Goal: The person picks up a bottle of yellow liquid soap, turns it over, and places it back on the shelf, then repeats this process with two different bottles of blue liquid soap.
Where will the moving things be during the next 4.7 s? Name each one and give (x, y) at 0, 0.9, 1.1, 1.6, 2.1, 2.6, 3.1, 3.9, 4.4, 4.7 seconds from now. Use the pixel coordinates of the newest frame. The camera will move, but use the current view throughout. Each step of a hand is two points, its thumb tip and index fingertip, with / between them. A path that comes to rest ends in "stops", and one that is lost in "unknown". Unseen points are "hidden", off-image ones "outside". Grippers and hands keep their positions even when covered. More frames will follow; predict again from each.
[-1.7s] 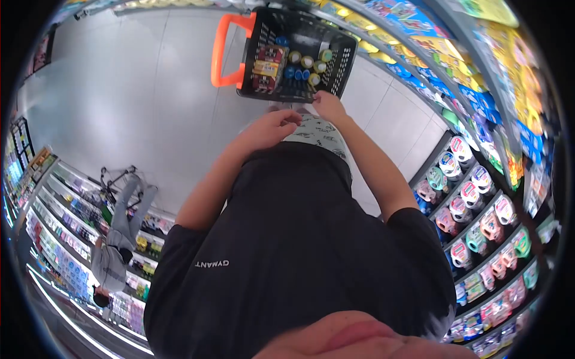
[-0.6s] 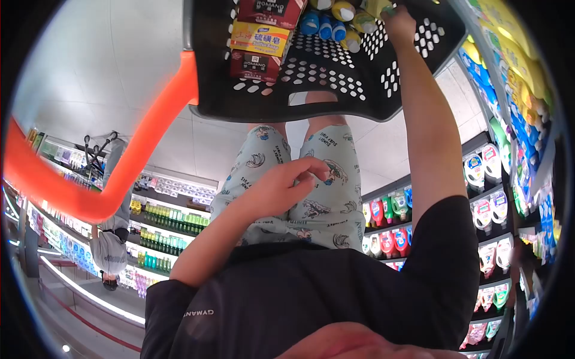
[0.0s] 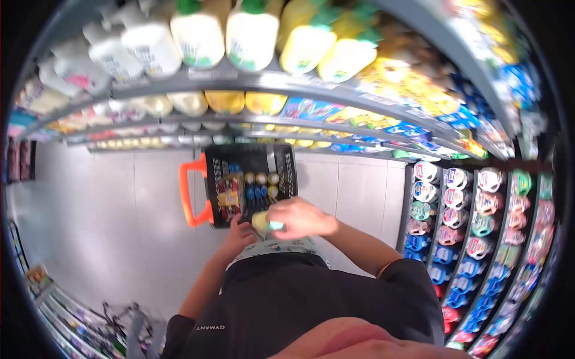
black shopping basket with orange handle: (250, 184) (250, 184) (250, 184) (250, 184) (250, 184) (250, 184) (248, 194) (253, 188) (273, 185) (286, 183)
pale yellow bottle with green pump: (264, 222) (335, 195) (477, 42) outside outside outside hidden hidden hidden hidden
left hand: (256, 239)/(240, 215) (291, 280)/(296, 250) (281, 274)/(291, 250) (269, 284)/(274, 270) (252, 276)/(262, 270) (255, 275)/(261, 266) (197, 241)/(188, 228) (213, 208)/(186, 192) (231, 207)/(207, 190) (249, 208)/(225, 192)
right hand: (276, 231)/(274, 221) (345, 291)/(359, 243) unknown

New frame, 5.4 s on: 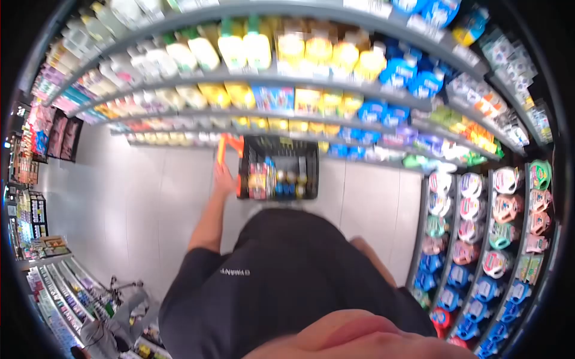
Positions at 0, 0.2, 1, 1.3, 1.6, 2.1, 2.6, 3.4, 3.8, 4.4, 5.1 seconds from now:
yellow soap bottle with white pump: (290, 177) (290, 177) (290, 177) (290, 177) (290, 177) (287, 174) (283, 169) (251, 160) (237, 164) (227, 176) outside
left hand: (239, 178)/(221, 162) (240, 181)/(222, 167) (260, 201)/(261, 196) (274, 207)/(277, 204) (283, 209)/(286, 207) (282, 211)/(286, 207) (266, 206)/(266, 195) (246, 189)/(259, 146) (210, 186)/(255, 153) (201, 190)/(244, 167) (206, 181)/(222, 168)
right hand: (347, 248)/(347, 250) (344, 239)/(344, 239) (317, 202)/(320, 204) (295, 192)/(300, 191) (289, 181)/(295, 177) (288, 177)/(291, 172) (288, 171)/(291, 164) (246, 160)/(246, 135) (247, 144)/(234, 132) (231, 197)/(221, 149) outside

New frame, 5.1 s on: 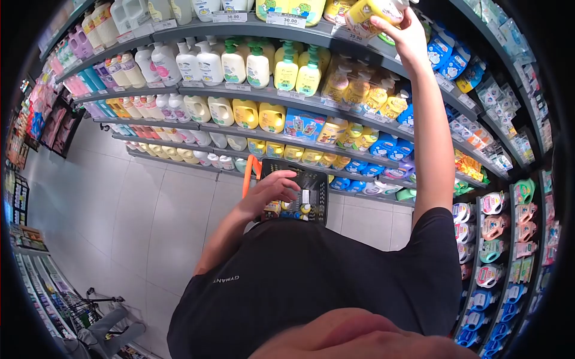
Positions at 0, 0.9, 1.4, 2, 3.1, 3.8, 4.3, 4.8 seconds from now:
yellow soap bottle with white pump: (373, 14) (343, 11) hidden hidden hidden hidden (353, 12) (353, 12)
yellow soap bottle with white pump: (286, 202) (286, 202) (286, 202) (286, 202) (284, 201) (307, 185) (322, 172) (333, 162)
left hand: (282, 185)/(294, 175) (270, 205)/(282, 195) (274, 193)/(286, 189) (299, 212)/(303, 213) (294, 228)/(297, 226) (297, 212)/(300, 208) (305, 186)/(313, 179) (311, 172)/(325, 170)
right hand: (373, 20)/outside (338, 13)/(347, 4) (357, 49)/(357, 34) (310, 210)/(312, 208) (286, 203)/(284, 202) (309, 193)/(313, 187) (337, 174)/(338, 161) (331, 183)/(337, 152)

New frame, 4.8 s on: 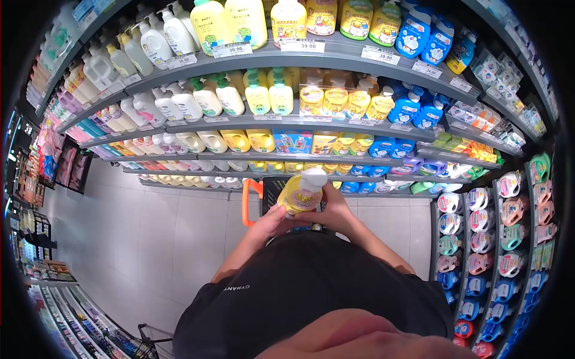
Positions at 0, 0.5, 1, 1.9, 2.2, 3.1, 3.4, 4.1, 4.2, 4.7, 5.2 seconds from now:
yellow soap bottle with white pump: (301, 194) (339, 122) (335, 14) hidden hidden hidden hidden hidden hidden (325, 28) (325, 28)
yellow-green soap bottle with white pump: (315, 225) (315, 225) (315, 225) (315, 225) (315, 225) (314, 225) (314, 225) (307, 209) (299, 205) (287, 217) (316, 154)
left hand: (281, 206)/(303, 196) (287, 219)/(302, 208) (287, 235)/(297, 220) (287, 238)/(295, 227) (286, 233)/(292, 229) (305, 249)/(308, 248) (301, 249)/(305, 248) (286, 238)/(286, 234) (280, 227)/(282, 226) (266, 222)/(303, 222) (317, 181)/(295, 146)
right hand: (299, 217)/(306, 181) (333, 148)/(344, 112) (329, 20)/(341, 9) (336, 68)/(338, 39) (329, 180)/(321, 175) (316, 227)/(319, 226) (315, 228)/(318, 226) (315, 219)/(313, 212) (308, 215)/(305, 206) (292, 207)/(283, 193) (308, 173)/(319, 143)

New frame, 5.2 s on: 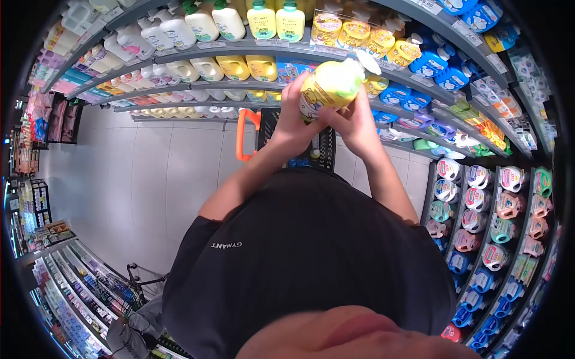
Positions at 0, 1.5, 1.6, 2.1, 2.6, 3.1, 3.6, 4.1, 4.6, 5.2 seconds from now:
yellow-green soap bottle with white pump: (331, 88) outside outside outside stops
yellow-green soap bottle with white pump: (315, 153) (315, 153) (315, 153) (315, 153) (315, 153) (315, 153) (313, 152) (310, 150) (313, 156) (331, 135)
left hand: (328, 120)/(305, 75) (303, 146)/(297, 120) (303, 147)/(297, 121) (301, 155)/(299, 132) (303, 165)/(305, 157) (309, 176)/(310, 174) (305, 177)/(310, 174) (305, 174)/(309, 171) (312, 177)/(303, 147) (338, 162)/(318, 123)
right hand: (320, 109)/(336, 76) outside outside outside (321, 146)/(322, 141) (313, 160)/(321, 155) (311, 153)/(319, 152) (314, 152)/(318, 148) (332, 147)/(331, 139) (341, 151)/(345, 110)

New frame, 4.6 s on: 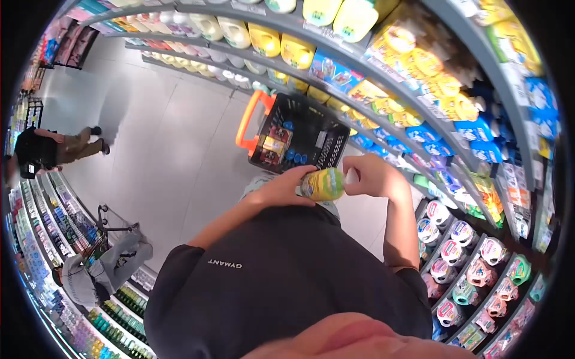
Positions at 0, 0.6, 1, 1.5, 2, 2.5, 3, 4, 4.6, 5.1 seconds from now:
yellow-green soap bottle with white pump: (323, 184) (359, 191) (368, 196) (372, 190) (508, 197) hidden hidden hidden hidden hidden
left hand: (313, 206)/(314, 167) (351, 217)/(348, 163) (357, 221)/(359, 171) (360, 216)/(363, 162) (359, 214)/(380, 171) (324, 197)/(332, 156) (322, 198)/(328, 155) (292, 181)/(292, 176) (296, 183)/(297, 179) (293, 180)/(297, 175)
right hand: (349, 188)/(351, 177) (364, 219)/(389, 170) (377, 209)/(379, 179) (362, 224)/(388, 180) (487, 209)/(517, 178) unknown

